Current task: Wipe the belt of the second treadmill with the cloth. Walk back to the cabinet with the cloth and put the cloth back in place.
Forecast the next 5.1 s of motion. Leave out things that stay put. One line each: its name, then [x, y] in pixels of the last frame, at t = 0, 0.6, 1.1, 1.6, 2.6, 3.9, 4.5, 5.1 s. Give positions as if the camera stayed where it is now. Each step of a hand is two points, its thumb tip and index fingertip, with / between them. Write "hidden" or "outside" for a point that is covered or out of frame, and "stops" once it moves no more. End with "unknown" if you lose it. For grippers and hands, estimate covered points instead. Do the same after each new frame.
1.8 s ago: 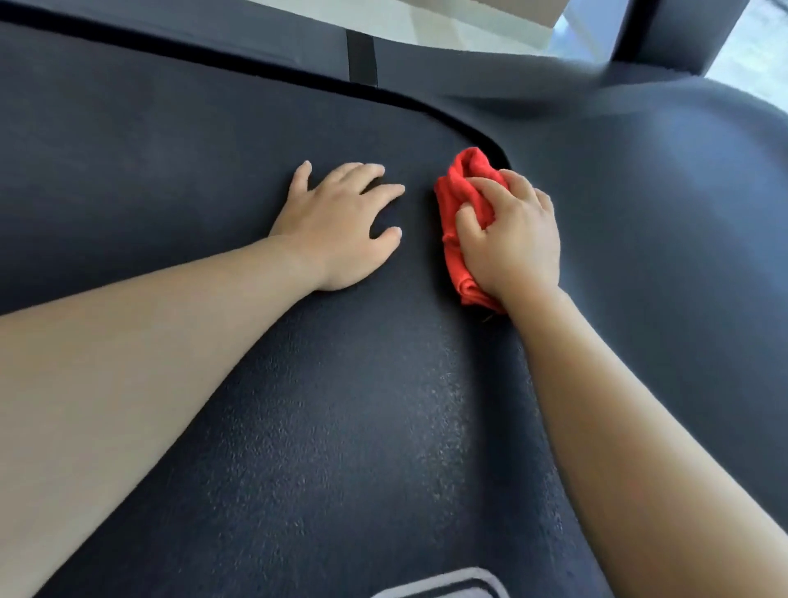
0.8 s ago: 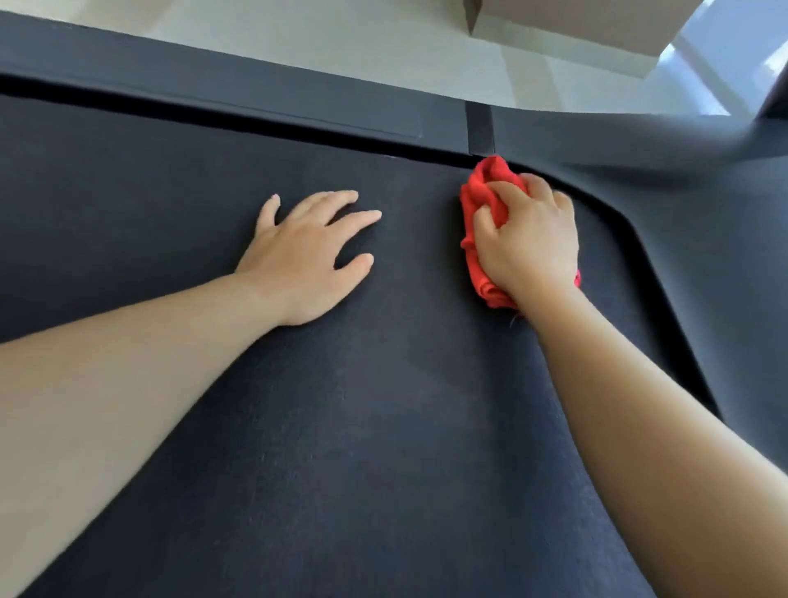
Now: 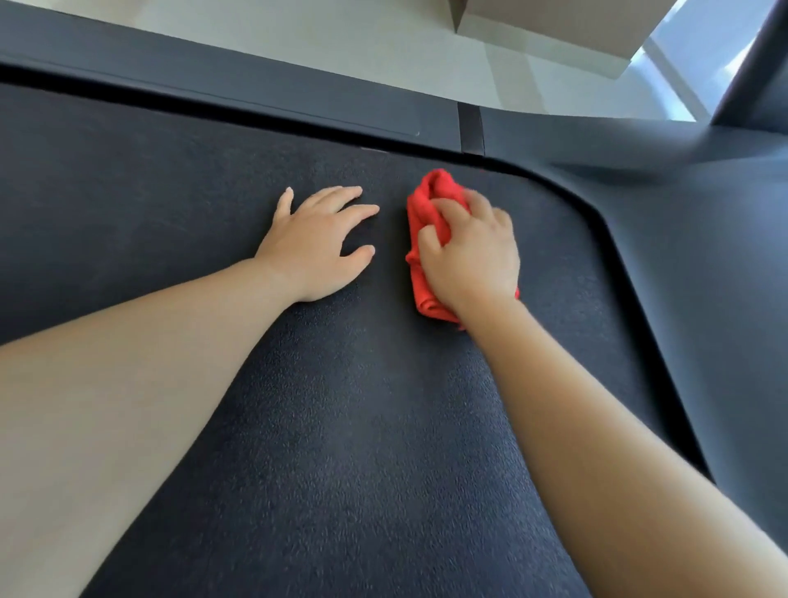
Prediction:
red cloth: [438, 244] [416, 194] [393, 278] [497, 372] [417, 476] outside hidden hidden
left hand: [373, 242]/[377, 201] [342, 263]/[352, 222] [323, 267]/[330, 230] [322, 420]/[312, 340] [227, 529]/[262, 446] unknown
right hand: [433, 222]/[432, 201] [408, 173]/[410, 155] [379, 257]/[385, 230] [493, 353]/[496, 320] [396, 459]/[407, 409] outside unknown

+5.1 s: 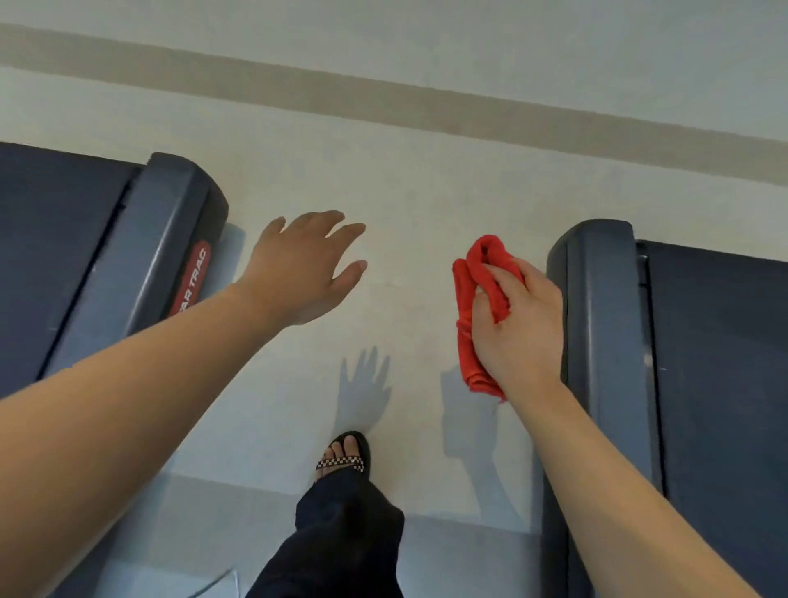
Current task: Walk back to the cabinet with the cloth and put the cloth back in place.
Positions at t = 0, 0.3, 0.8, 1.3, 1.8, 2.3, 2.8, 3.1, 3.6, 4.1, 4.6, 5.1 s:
red cloth: [481, 314] [446, 143] hidden hidden hidden hidden outside outside outside outside outside outside
left hand: [361, 260]/[356, 225] [301, 67]/[306, 25] unknown
right hand: [487, 286]/[479, 265] [447, 92]/[442, 76] unknown

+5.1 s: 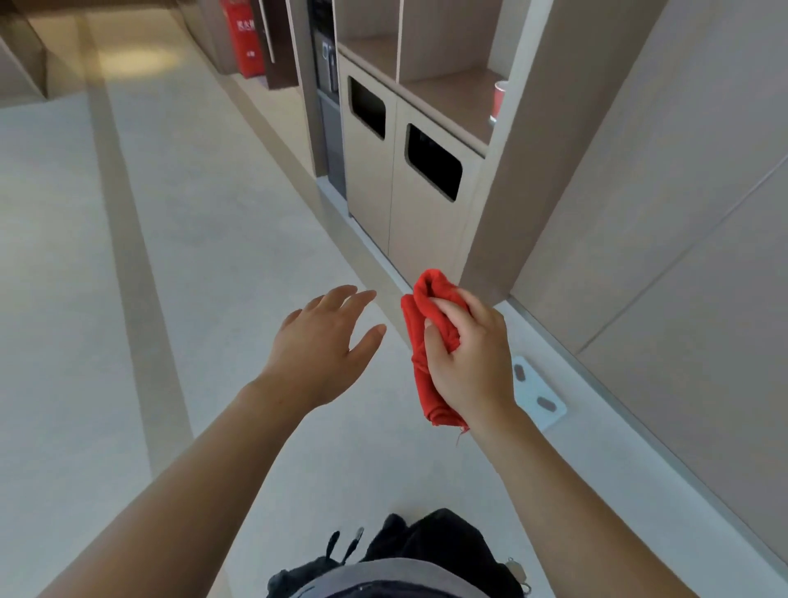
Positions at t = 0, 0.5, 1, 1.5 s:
red cloth: [430, 345] [383, 152] [404, 80] [445, 61]
left hand: [382, 322]/[373, 285] [355, 136]/[352, 125] [387, 62]/[388, 56] [423, 45]/[425, 41]
right hand: [431, 318]/[425, 290] [383, 134]/[381, 127] [406, 66]/[408, 62] [446, 51]/[450, 46]

